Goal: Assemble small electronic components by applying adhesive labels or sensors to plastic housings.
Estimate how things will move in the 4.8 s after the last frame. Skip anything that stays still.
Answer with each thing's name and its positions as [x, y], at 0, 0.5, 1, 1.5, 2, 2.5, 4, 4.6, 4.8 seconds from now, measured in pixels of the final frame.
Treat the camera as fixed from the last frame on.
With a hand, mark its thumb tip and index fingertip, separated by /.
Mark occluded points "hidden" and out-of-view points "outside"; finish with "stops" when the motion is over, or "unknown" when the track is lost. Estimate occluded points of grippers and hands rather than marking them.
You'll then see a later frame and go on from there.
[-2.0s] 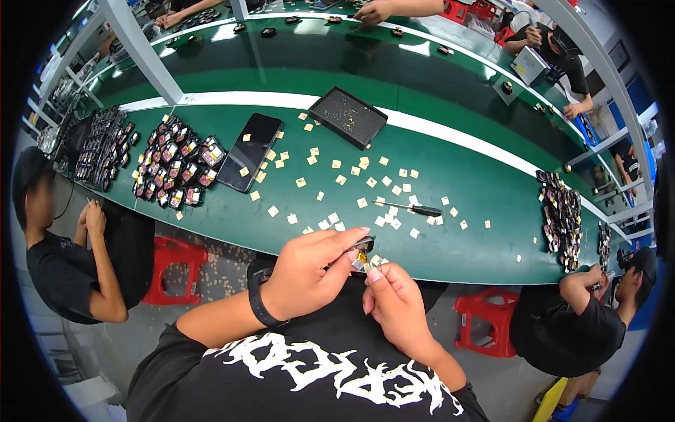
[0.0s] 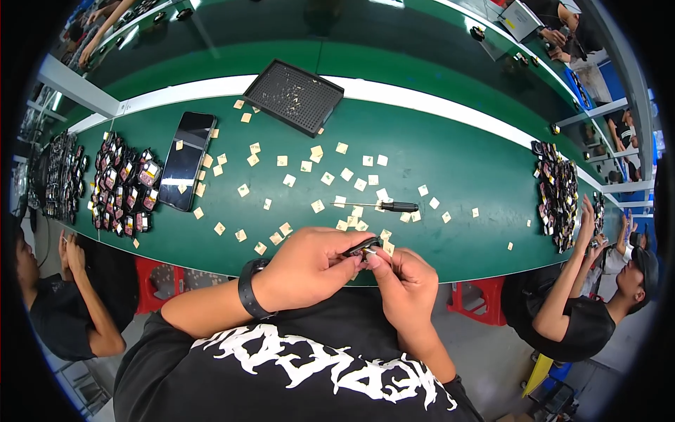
black plastic housing with circuit board and battery: [362, 250] [335, 254] [319, 268] [312, 269] [310, 274] [300, 280] [112, 179] [105, 172] hidden
thin metal pick: hidden hidden hidden [337, 317] [355, 317] [372, 317] hidden hidden hidden
left hand: [350, 260]/[368, 239] [325, 264]/[347, 256] [310, 276]/[336, 261] [297, 283]/[324, 248] [292, 288]/[319, 254] [284, 295]/[313, 254] [115, 179]/[110, 174] [110, 166]/[108, 164] [99, 173]/[92, 169]
right hand: [369, 260]/[377, 262] [341, 255]/[353, 250] [327, 267]/[341, 264] [339, 294]/[322, 265] [327, 299]/[315, 268] [338, 319]/[376, 309] [536, 202]/[544, 199] [522, 220]/[531, 207] [491, 222]/[507, 207]

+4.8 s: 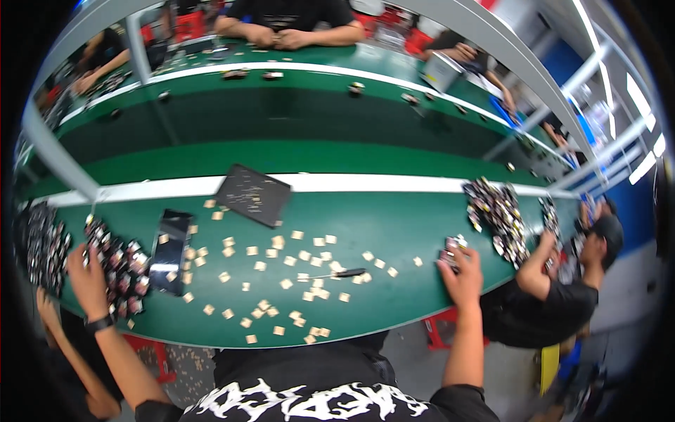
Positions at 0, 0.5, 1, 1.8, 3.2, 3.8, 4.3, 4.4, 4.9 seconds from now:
black plastic housing with circuit board and battery: [454, 256] [399, 293] [402, 297] [321, 322] [304, 318] [305, 318] [301, 318] stops
black plastic housing with circuit board and battery: [456, 244] [387, 277] stops
left hand: [90, 252]/[82, 246] [216, 278]/[213, 260] [320, 331]/[325, 316] [318, 318]/[328, 306] [293, 319]/[303, 303] [298, 322]/[305, 303] [297, 323]/[305, 307] stops
right hand: [443, 265]/[454, 249] [379, 311]/[388, 284] [401, 311]/[409, 286] [362, 329]/[367, 316] [311, 331]/[322, 333] [320, 330]/[329, 308] [316, 329]/[318, 323] [313, 327]/[315, 323] [307, 320]/[308, 317]

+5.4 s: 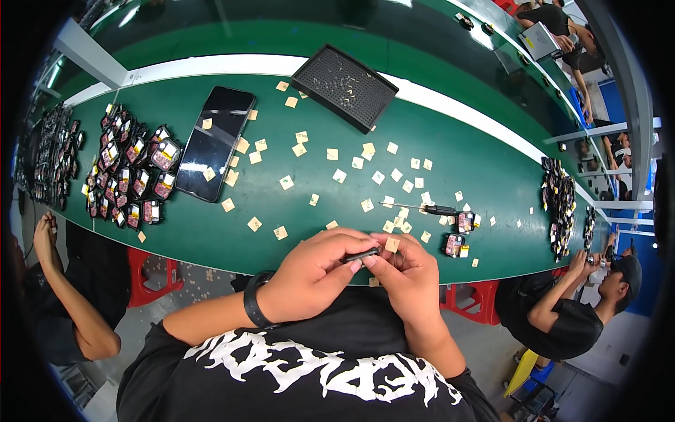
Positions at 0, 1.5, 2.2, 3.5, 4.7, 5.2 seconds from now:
black plastic housing with circuit board and battery: [362, 255] [335, 264] [120, 144] hidden hidden hidden
black plastic housing with circuit board and battery: [455, 246] [455, 246] [466, 238] [358, 252] [359, 255] [353, 251]
left hand: [355, 266]/[373, 243] [320, 276]/[334, 247] [129, 145]/[122, 152] [346, 262]/[374, 225] [344, 259]/[363, 231] [344, 255]/[361, 233]
right hand: [368, 256]/[371, 243] [445, 272]/[451, 255] [460, 252]/[482, 241] [387, 274]/[394, 276] [364, 266]/[371, 267] [368, 266]/[378, 265]

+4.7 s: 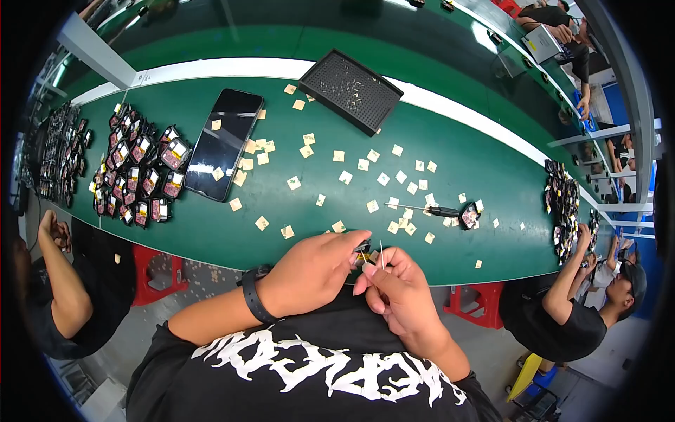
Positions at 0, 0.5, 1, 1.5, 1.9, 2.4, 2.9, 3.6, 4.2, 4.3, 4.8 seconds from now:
black plastic housing with circuit board and battery: [364, 255] [358, 251] [358, 249] [361, 249] [359, 257] [350, 257] [354, 280] [221, 182] [128, 143] [130, 141] hidden
black plastic housing with circuit board and battery: [469, 215] [469, 215] [469, 215] [469, 215] [469, 215] [469, 215] [469, 215] [469, 215] [472, 214] [471, 218] [484, 238]
thin metal pick: [382, 258] [380, 254] [379, 250] [378, 245] hidden hidden hidden hidden hidden hidden hidden
left hand: [350, 259]/[369, 232] [349, 255]/[367, 233] [349, 256]/[368, 234] [350, 253]/[370, 233] [344, 269]/[372, 240] [348, 262]/[371, 238] [330, 298]/[375, 252] [216, 197]/[217, 162] [132, 143]/[124, 140] [133, 141]/[124, 138] [233, 198]/[227, 158]
right hand: [369, 266]/[376, 268] [373, 266]/[383, 266] [368, 265]/[375, 253] [368, 259]/[369, 254] [365, 257]/[376, 254] [382, 262]/[384, 259] [365, 295]/[365, 274] [479, 239]/[502, 218] [468, 226]/[485, 203] [470, 226]/[486, 205] [463, 250]/[490, 238]

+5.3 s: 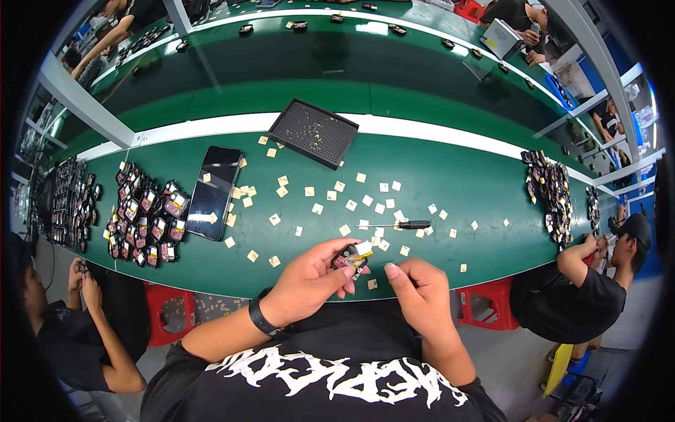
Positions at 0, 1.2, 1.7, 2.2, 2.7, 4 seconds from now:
left hand: [350, 270]/[357, 242] [350, 269]/[358, 251] [351, 270]/[359, 250] [348, 263]/[356, 249] [349, 266]/[358, 253] [352, 274]/[361, 259]
right hand: [389, 271]/[396, 279] [363, 272]/[374, 273] [380, 273]/[390, 266] [368, 282]/[370, 274] [367, 275]/[377, 271] [372, 275]/[376, 270]

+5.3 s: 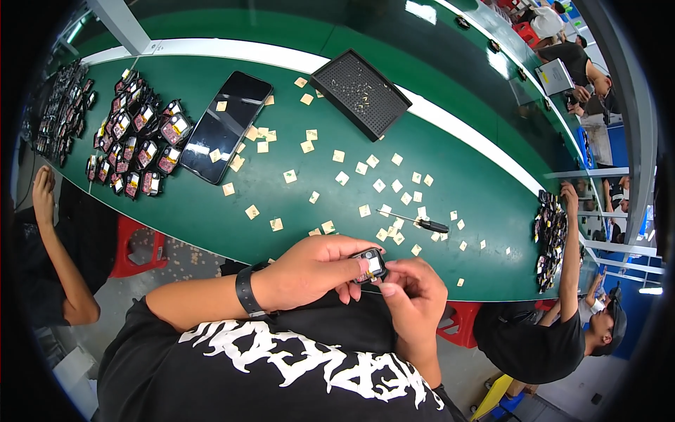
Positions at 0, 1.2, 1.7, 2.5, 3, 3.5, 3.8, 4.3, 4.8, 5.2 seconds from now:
black plastic housing with circuit board and battery: [368, 265] [373, 294] [316, 242] [131, 114] hidden hidden hidden hidden hidden hidden
black plastic housing with circuit board and battery: hidden hidden hidden hidden hidden hidden hidden [532, 227] [489, 240] [372, 248]
left hand: [367, 264]/[384, 256] [357, 306]/[395, 272] [303, 246]/[323, 217] [136, 116]/[131, 109] [172, 121]/[160, 114] [316, 256]/[311, 246] [285, 250]/[285, 238] [298, 241]/[299, 233] [346, 261]/[352, 241] [367, 254]/[382, 230]
right hand: [373, 284]/[387, 263] [364, 311]/[382, 300] [414, 287]/[418, 282] [434, 269]/[415, 288] [438, 237]/[432, 249] unknown

